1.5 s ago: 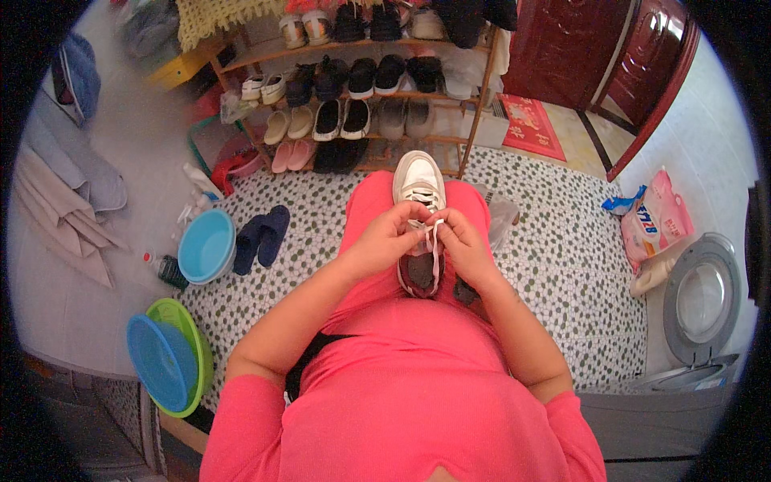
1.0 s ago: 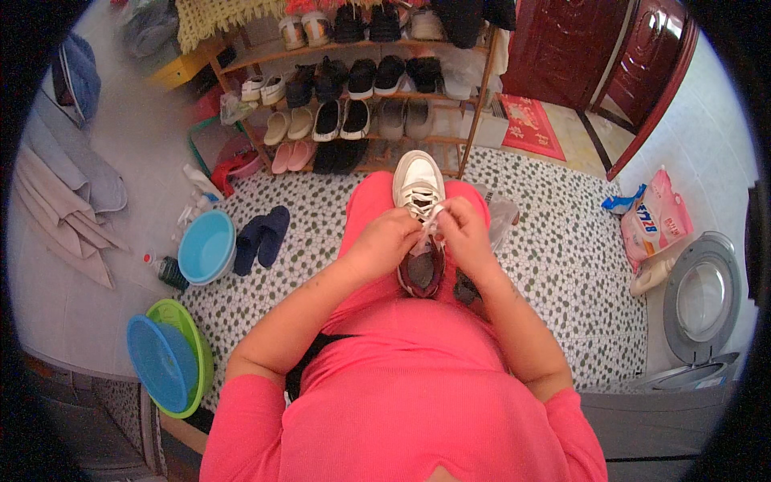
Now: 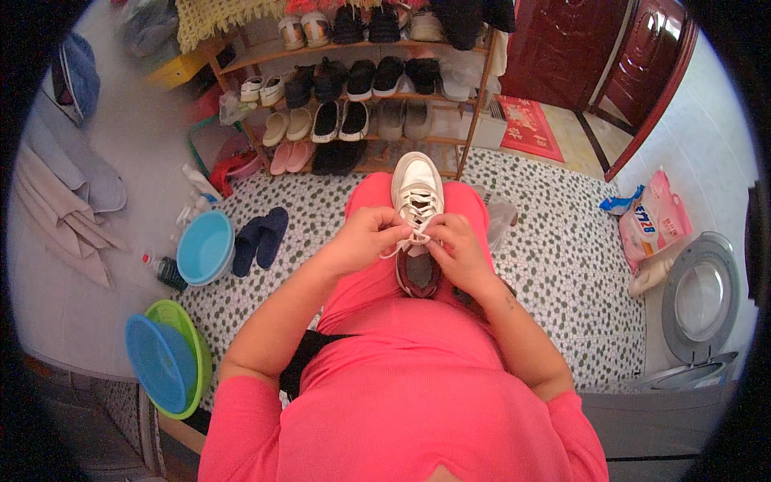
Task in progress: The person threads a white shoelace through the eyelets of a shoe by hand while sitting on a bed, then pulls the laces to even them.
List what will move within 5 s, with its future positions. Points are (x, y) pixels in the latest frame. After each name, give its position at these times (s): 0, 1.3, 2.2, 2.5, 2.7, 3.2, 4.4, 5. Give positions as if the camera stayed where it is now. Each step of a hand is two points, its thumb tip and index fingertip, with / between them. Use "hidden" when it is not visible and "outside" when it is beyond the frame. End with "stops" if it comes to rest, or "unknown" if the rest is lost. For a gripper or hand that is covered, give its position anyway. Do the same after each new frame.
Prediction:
left hand: (411, 231)/(407, 240) (374, 246)/(360, 249) (411, 235)/(415, 219) (415, 234)/(421, 217) (412, 234)/(413, 227) (420, 236)/(415, 228) (420, 247)/(415, 241) (406, 234)/(402, 230)
right hand: (428, 242)/(428, 233) (424, 235)/(417, 214) (419, 224)/(417, 228) (421, 225)/(422, 225) (423, 223)/(424, 224) (421, 228)/(424, 227) (425, 256)/(428, 247) (441, 243)/(438, 228)

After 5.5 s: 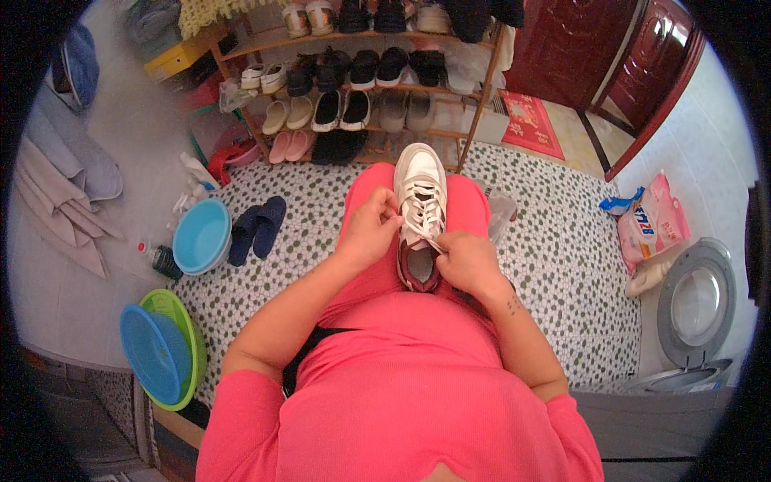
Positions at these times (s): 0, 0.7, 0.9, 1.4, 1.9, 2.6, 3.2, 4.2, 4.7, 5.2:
white sneaker with maroon lining: (420, 214) (422, 217) (421, 216) (425, 213) (427, 216) (422, 217) (425, 216) (328, 143) (284, 102) (261, 38)
left hand: (401, 221)/(394, 208) (419, 262)/(396, 237) (412, 261)/(394, 236) (408, 260)/(397, 222) (393, 256)/(404, 224) (410, 252)/(396, 229) (408, 241)/(394, 228) (304, 162)/(308, 158) (253, 125)/(255, 119) (241, 35)/(243, 36)

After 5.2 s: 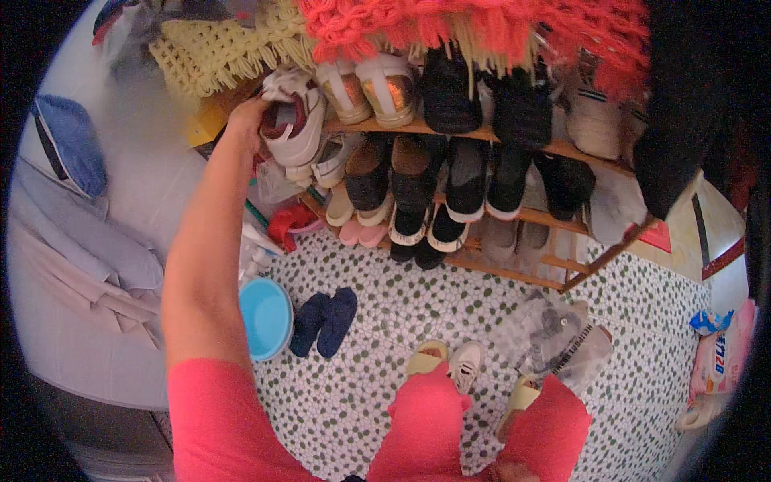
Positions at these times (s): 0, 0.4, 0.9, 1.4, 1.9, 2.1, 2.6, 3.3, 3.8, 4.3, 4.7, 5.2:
white sneaker with maroon lining: (293, 117) (297, 107) (304, 98) (298, 103) stops
white sneaker with maroon lining: (465, 366) (465, 366) (465, 366) (465, 366) (450, 366) (483, 329) (481, 422) (485, 468) outside outside outside outside
left hand: (266, 104)/(273, 101) (257, 120)/(256, 122) (294, 107)/(279, 97) (451, 369)/(464, 362) (453, 374)/(458, 371) (459, 319)/(465, 310) (466, 412)/(493, 410) (452, 481)/(480, 462) outside outside outside outside
right hand: (490, 464)/(488, 454) (490, 439)/(486, 429) (486, 449)/(481, 438) (487, 477)/(483, 464) outside/(490, 480) outside/(482, 480) outside outside outside/(532, 478) outside outside outside

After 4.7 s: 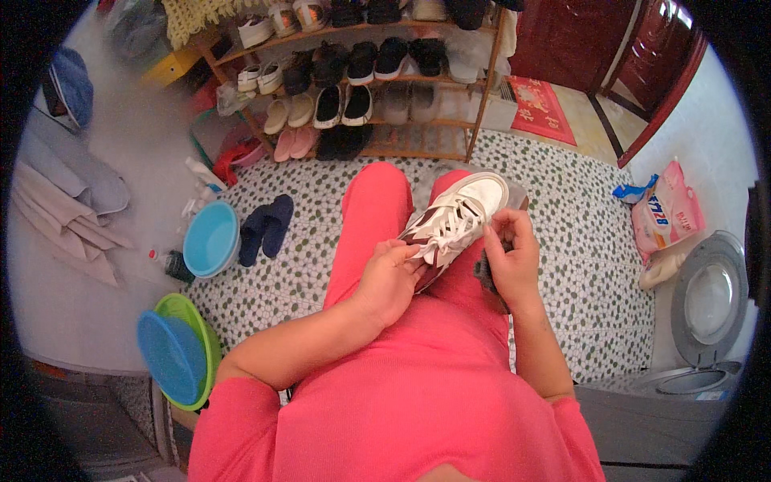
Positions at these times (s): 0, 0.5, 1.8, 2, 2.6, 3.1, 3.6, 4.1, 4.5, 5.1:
white sneaker with maroon lining: (452, 227) (456, 223) (455, 227) (455, 228) (447, 229) (423, 224) (424, 225) (416, 224) (412, 222) (422, 218)
dark brown cloth: (487, 275) (468, 286) (517, 332) (552, 323) (507, 284) (507, 284) (507, 284) (507, 284) (458, 266) (443, 296)
left hand: (413, 244)/(415, 234) (412, 240)/(423, 229) (422, 254)/(423, 230) (427, 260)/(422, 230) (413, 243)/(420, 221) (403, 249)/(401, 236) (405, 258)/(400, 241) (399, 260)/(393, 246) (394, 271)/(389, 256) (378, 246)/(373, 238)
right hand: (482, 234)/(488, 225) (463, 251)/(459, 242) (571, 339)/(543, 342) (636, 331)/(589, 331) (430, 267)/(454, 253) (452, 257)/(459, 242) (452, 263)/(459, 243) (434, 253)/(435, 237) (494, 219)/(482, 213) (450, 303)/(447, 287)

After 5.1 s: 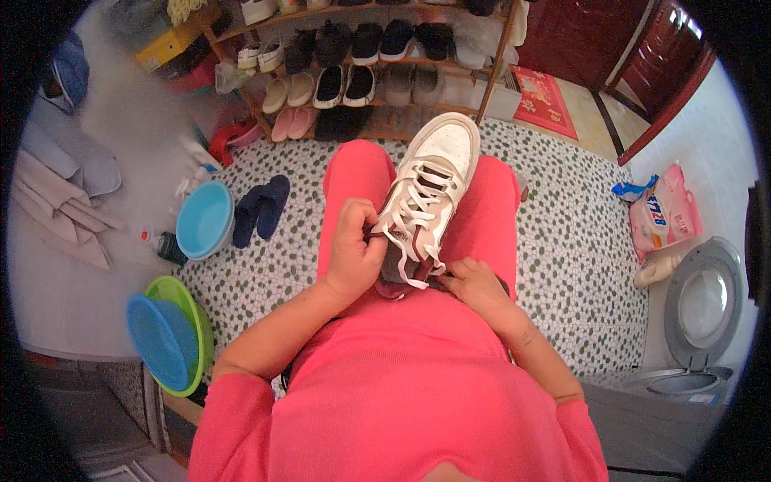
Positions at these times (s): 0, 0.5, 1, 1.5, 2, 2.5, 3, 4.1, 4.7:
dark brown cloth: (443, 282) (468, 285) stops
left hand: (378, 229)/(373, 220) (386, 233)/(383, 219) (391, 237)/(387, 222) (392, 242)/(390, 231) (403, 243)/(397, 226) (356, 173)/(355, 180) (425, 224)/(428, 203) (397, 240)/(405, 244) (386, 262)/(389, 271)
right hand: (449, 289)/(446, 273) (444, 242)/(446, 210) (440, 240)/(428, 214) (426, 234)/(428, 225) (431, 233)/(437, 227) (441, 215)/(442, 213) (463, 206)/(454, 207) (434, 247)/(435, 213) (438, 244)/(440, 212)

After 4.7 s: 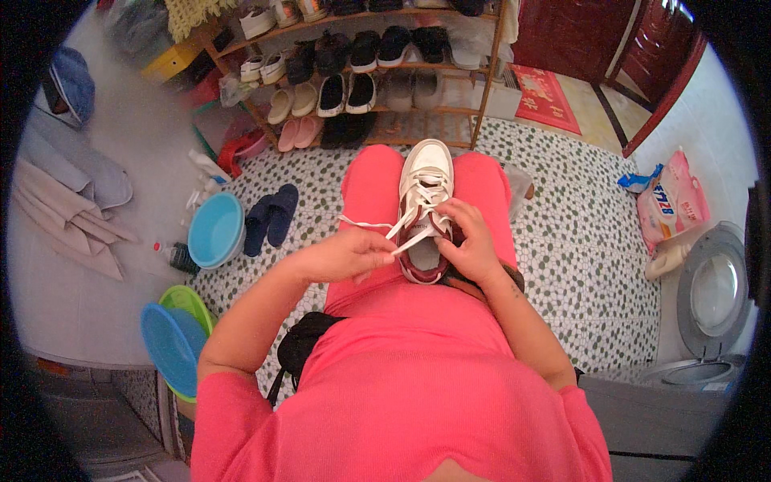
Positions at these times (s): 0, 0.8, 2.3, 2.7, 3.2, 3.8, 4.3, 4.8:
left hand: (391, 260)/(394, 269) (315, 277)/(331, 273) (414, 231)/(412, 200) (413, 222)/(401, 192) (417, 229)/(403, 193) (415, 230)/(405, 192) (423, 227)/(407, 196) (416, 221)/(432, 194)
right hand: (443, 242)/(444, 210) (442, 241)/(443, 210) (478, 208)/(476, 189) (437, 211)/(437, 206) (478, 191)/(484, 177) (552, 184)/(550, 184) (484, 195)/(493, 188) (467, 215)/(469, 211)

